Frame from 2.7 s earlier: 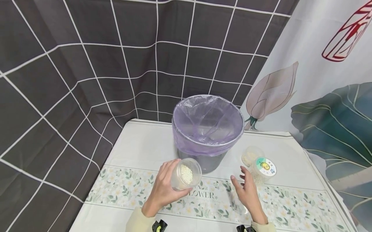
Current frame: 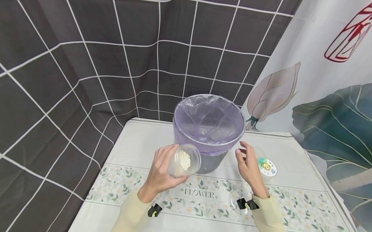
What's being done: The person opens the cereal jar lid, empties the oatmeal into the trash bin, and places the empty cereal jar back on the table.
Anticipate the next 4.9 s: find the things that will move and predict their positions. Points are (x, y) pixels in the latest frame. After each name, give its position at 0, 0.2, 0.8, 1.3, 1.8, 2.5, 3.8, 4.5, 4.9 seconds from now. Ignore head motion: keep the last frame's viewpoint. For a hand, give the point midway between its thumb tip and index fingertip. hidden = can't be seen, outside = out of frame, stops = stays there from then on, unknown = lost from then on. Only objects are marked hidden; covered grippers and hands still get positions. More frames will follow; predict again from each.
clear plastic cereal jar: (185, 161) (185, 160) (185, 158) (185, 156) (185, 153) (185, 147) (184, 137) (183, 132) (184, 128)
left hand: (185, 161) (185, 160) (185, 159) (185, 156) (185, 153) (185, 148) (185, 138) (183, 132) (184, 128)
right hand: (243, 146) (243, 144) (245, 139) (248, 133) (251, 127) (249, 118) (241, 109) (243, 113) (243, 114)

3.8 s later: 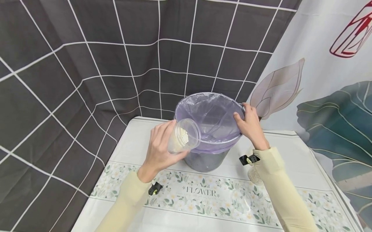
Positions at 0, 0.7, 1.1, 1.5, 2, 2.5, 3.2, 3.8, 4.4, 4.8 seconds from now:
clear plastic cereal jar: (184, 136) (183, 130) (183, 126) (185, 122) (185, 117) (186, 112) (187, 110) (189, 110) stops
left hand: (184, 136) (182, 130) (183, 126) (185, 121) (185, 117) (187, 112) (188, 110) stops

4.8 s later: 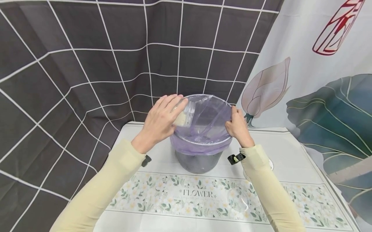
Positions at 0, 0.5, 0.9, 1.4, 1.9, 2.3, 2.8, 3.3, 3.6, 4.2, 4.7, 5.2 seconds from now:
left hand: (181, 110) (183, 109) (185, 109) (185, 109) (186, 109) (186, 108) (189, 111) (190, 110) (189, 112) (194, 115) (194, 116) (198, 118)

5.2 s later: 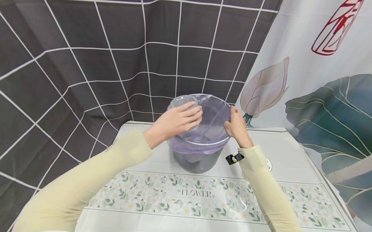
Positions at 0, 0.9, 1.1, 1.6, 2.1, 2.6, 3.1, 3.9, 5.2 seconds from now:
left hand: (197, 118) (197, 121) (198, 121) (193, 119) (188, 118) (189, 116) (192, 116) (182, 110) (182, 119)

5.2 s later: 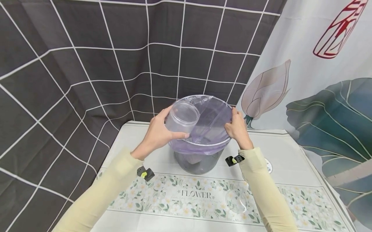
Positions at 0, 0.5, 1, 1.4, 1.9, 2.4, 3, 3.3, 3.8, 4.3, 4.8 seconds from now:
clear plastic cereal jar: (182, 119) (191, 125) (206, 133) (218, 141) (222, 146) (221, 152) (219, 165) (216, 171) (214, 179) (214, 185) (214, 187)
left hand: (184, 119) (192, 125) (209, 135) (219, 142) (224, 147) (223, 154) (222, 166) (219, 172) (217, 181) (216, 186) (216, 189)

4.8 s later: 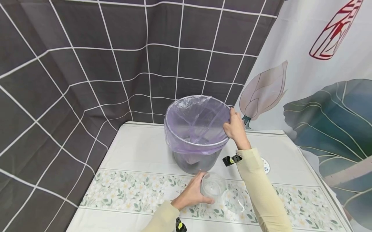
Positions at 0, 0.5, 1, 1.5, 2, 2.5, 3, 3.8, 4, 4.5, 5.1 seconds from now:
left hand: (215, 188) (214, 191) (212, 190) (211, 191) (211, 191) (211, 191) (211, 191) (210, 189) (210, 189) (214, 184) (224, 180)
right hand: (234, 114) (233, 115) (234, 115) (234, 115) (234, 115) (232, 113) (236, 113) (252, 150) (254, 155) (256, 160) (255, 159)

